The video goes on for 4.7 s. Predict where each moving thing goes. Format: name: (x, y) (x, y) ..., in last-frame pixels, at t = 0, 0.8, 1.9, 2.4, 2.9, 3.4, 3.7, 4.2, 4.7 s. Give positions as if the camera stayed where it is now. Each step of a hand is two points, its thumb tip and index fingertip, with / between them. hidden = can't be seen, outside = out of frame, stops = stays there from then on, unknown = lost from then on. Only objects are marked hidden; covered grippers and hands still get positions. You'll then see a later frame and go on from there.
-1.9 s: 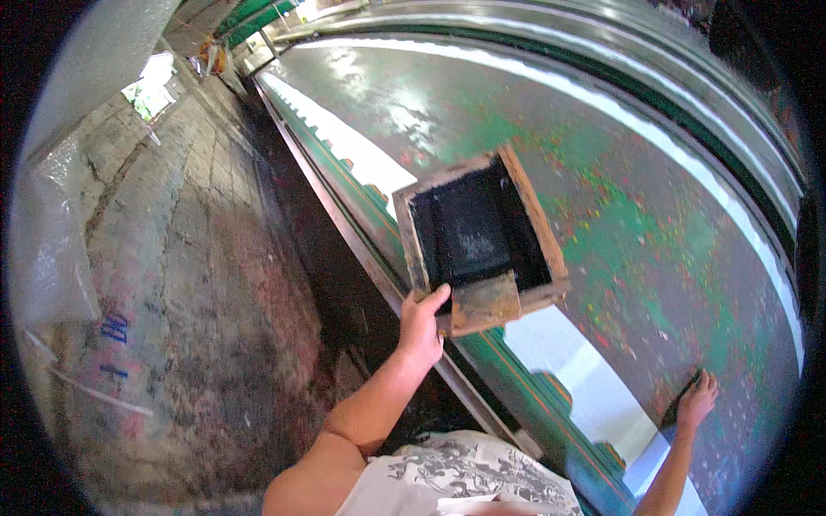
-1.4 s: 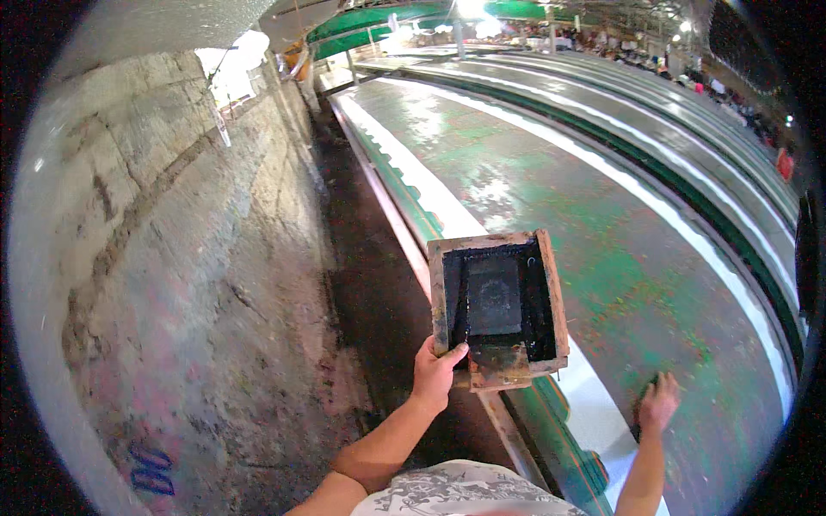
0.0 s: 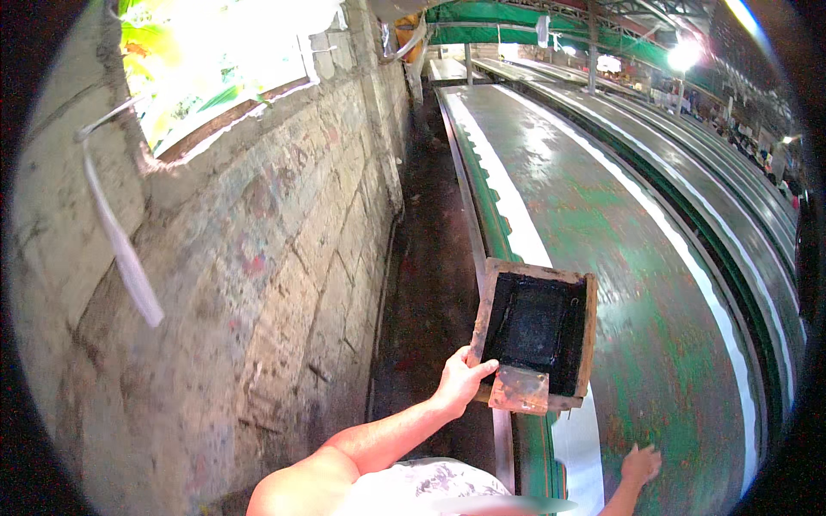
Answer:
wooden screen-printing frame with black ink: (534, 332) (510, 226) (480, 148) (489, 145) (484, 132) (457, 111) (454, 110) (454, 105) (458, 104)
small wooden squeegee: (520, 390) (498, 261) (476, 163) (480, 156) (473, 142) (451, 119) (449, 117) (448, 111) (447, 108)
left hand: (496, 361)/(486, 358) (482, 241)/(478, 241) (464, 157)/(464, 159) (472, 150)/(472, 150) (468, 136)/(468, 138) (447, 116)/(443, 116) (444, 114)/(442, 116) (444, 108)/(443, 109) (448, 106)/(447, 107)
right hand: (637, 448)/(654, 448) (638, 446)/(650, 451) (552, 235)/(575, 238) (564, 255)/(580, 260) (533, 192)/(540, 193) (515, 167)/(523, 170) (510, 156)/(520, 158) (489, 128)/(500, 126) (492, 130)/(504, 128)

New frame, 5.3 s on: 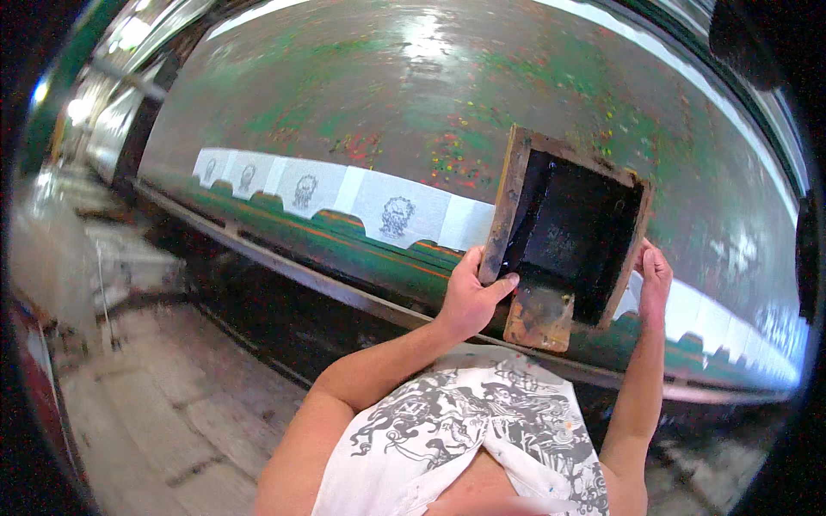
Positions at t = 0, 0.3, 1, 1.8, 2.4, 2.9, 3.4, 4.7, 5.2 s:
wooden screen-printing frame with black ink: (568, 230) (550, 253) (522, 249) (519, 262) (514, 256) (512, 258) (509, 259) (513, 262) (511, 254)
small wooden squeegee: (539, 319) (508, 327) (499, 310) (498, 320) (491, 313) (520, 286) (533, 284) (525, 214) (492, 297)
left hand: (514, 279)/(506, 260) (486, 282)/(483, 262) (462, 269)/(455, 229) (459, 282)/(454, 243) (462, 277)/(457, 237) (457, 254)/(458, 224) (447, 251)/(462, 232) (453, 251)/(461, 236) (446, 249)/(462, 233)
right hand: (644, 253)/(635, 246) (602, 317)/(603, 298) (574, 300)/(581, 283) (565, 307)/(578, 285) (512, 341)/(499, 313) (548, 309)/(534, 281) (545, 295)/(537, 272) (549, 233)/(528, 206) (513, 323)/(498, 295)

